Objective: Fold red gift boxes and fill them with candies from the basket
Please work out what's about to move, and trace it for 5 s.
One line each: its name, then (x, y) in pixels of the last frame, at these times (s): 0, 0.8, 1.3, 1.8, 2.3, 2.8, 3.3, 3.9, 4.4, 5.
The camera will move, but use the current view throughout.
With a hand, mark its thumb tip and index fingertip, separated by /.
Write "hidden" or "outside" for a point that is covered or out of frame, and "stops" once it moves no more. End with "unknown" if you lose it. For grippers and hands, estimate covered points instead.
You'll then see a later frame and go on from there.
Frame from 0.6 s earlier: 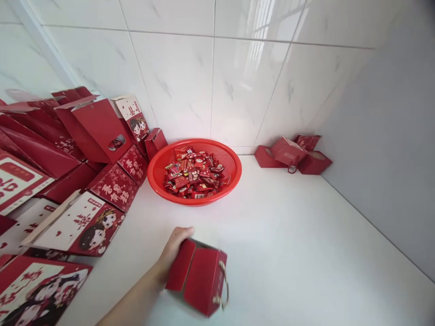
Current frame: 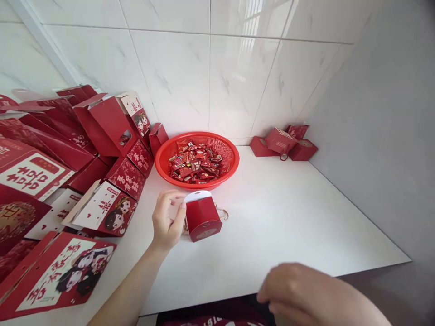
small red gift box with rope handles: (203, 216) (205, 227) (210, 221) (207, 218) (208, 219) (211, 219) (210, 223) (212, 221) (212, 215) (210, 210)
left hand: (185, 202)/(185, 197) (205, 241)/(206, 208) (195, 217)/(212, 213) (195, 227)/(201, 219) (202, 232)/(194, 226) (206, 242)/(194, 229) (204, 242)/(197, 229) (214, 246)/(200, 200) (213, 237)/(199, 193) (211, 229)/(204, 197)

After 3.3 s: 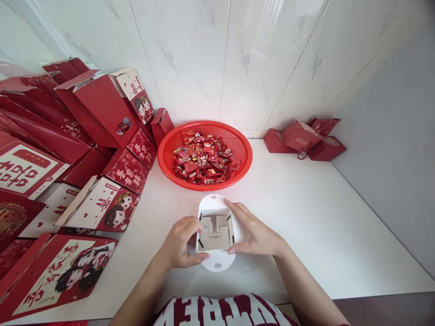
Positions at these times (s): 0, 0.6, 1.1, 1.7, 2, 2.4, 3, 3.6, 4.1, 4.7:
small red gift box with rope handles: (215, 232) (218, 229) (219, 224) (216, 216) (216, 217) (215, 218) (213, 218) (213, 212) (212, 215) (209, 215)
large red candy packet with gold print: hidden hidden hidden hidden hidden hidden (197, 160) (224, 178) (209, 223) (203, 225)
left hand: (208, 253)/(201, 236) (218, 256)/(205, 204) (219, 250)/(205, 197) (217, 238)/(210, 200) (215, 236)/(210, 201) (214, 239)/(210, 202) (213, 238)/(210, 201) (212, 232)/(207, 198) (213, 234)/(206, 198) (213, 243)/(206, 197)
right hand: (229, 257)/(226, 200) (228, 262)/(227, 200) (226, 250)/(223, 201) (223, 245)/(221, 196) (252, 194)/(239, 180) (179, 167)/(186, 167) (191, 172)/(190, 167) (221, 184)/(224, 179) (218, 209)/(214, 213) (206, 229)/(214, 234)

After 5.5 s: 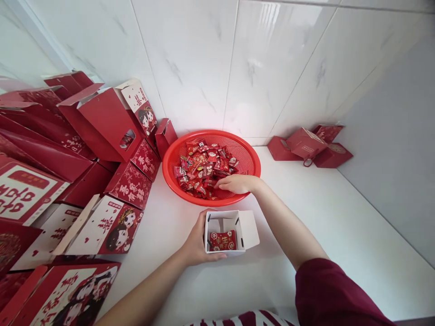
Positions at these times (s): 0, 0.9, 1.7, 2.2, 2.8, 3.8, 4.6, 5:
red candy with white label: hidden hidden (218, 188) (226, 232) stops
small red and pink candy: hidden hidden hidden hidden hidden hidden (227, 185) (227, 201)
right hand: (220, 187)/(214, 190) (215, 195)/(216, 199) (225, 188)/(220, 188) (229, 192)/(223, 194) unknown

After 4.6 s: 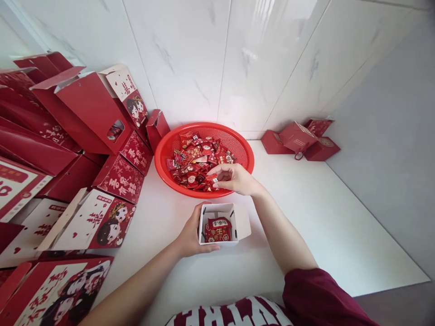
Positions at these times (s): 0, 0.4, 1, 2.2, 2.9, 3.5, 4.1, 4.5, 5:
small red gift box with rope handles: (218, 225) (219, 225) (222, 234) (219, 243) (209, 246) (189, 246) (173, 234) (165, 217) (165, 206)
small red and pink candy: (220, 178) (220, 194) (214, 225) hidden hidden hidden hidden hidden hidden
left hand: (219, 248)/(212, 205) (219, 249)/(212, 206) (199, 249)/(204, 204) (207, 247)/(195, 220) (190, 243)/(193, 227) (190, 246)/(185, 225) (178, 235)/(169, 207) (169, 213)/(160, 192) (168, 199)/(160, 180)
right hand: (214, 187)/(208, 176) (222, 198)/(211, 187) (248, 197)/(236, 191) (234, 251)/(232, 213) (213, 267)/(221, 227) (208, 281)/(199, 254) (220, 259)/(211, 243) (217, 259)/(206, 252) (217, 207)/(212, 191)

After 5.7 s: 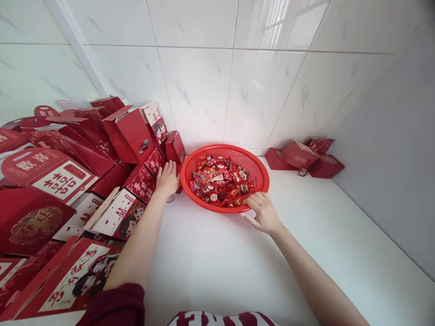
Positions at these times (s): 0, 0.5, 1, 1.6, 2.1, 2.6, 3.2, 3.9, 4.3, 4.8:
small red gift box with rope handles: (173, 182) (173, 173) (171, 170) stops
red gift box with ring handle and cream label: (300, 155) (300, 155) (300, 155) (300, 155) (300, 155) (300, 155) (312, 157) (328, 160) (348, 192) (348, 192)
tall red gift box with window: (277, 159) (277, 159) (277, 159) (277, 159) (277, 159) (277, 159) (277, 159) (277, 159) (288, 165) (282, 185)
left hand: (180, 172)/(174, 163) (180, 162)/(174, 153) (201, 195)/(209, 197) (202, 195)/(203, 202) (202, 196)/(203, 202) (199, 193)/(203, 198) (202, 189)/(205, 192) (205, 183)/(207, 185) stops
right hand: (241, 213)/(243, 208) (242, 224)/(242, 216) (241, 203)/(236, 209) (231, 189)/(219, 184) (228, 224)/(217, 225) (234, 207)/(229, 202) unknown

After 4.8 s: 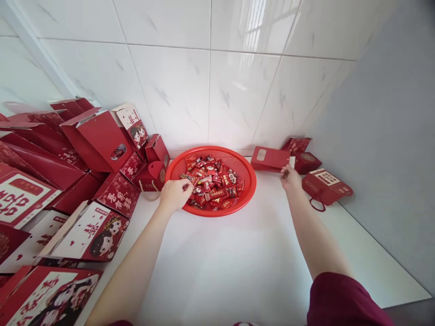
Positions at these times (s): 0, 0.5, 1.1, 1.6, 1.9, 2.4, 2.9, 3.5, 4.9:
tall red gift box with window: (265, 188) (234, 303) (190, 259) (189, 259) (191, 249) (196, 248) (194, 232) (196, 226) (193, 232)
left hand: (190, 186)/(192, 189) (184, 179)/(186, 173) (181, 228)/(184, 224) (194, 236)/(201, 238) (188, 231)/(196, 238) (186, 258)/(200, 234) (191, 225)/(202, 220) (182, 227)/(210, 207) (182, 229)/(211, 208)

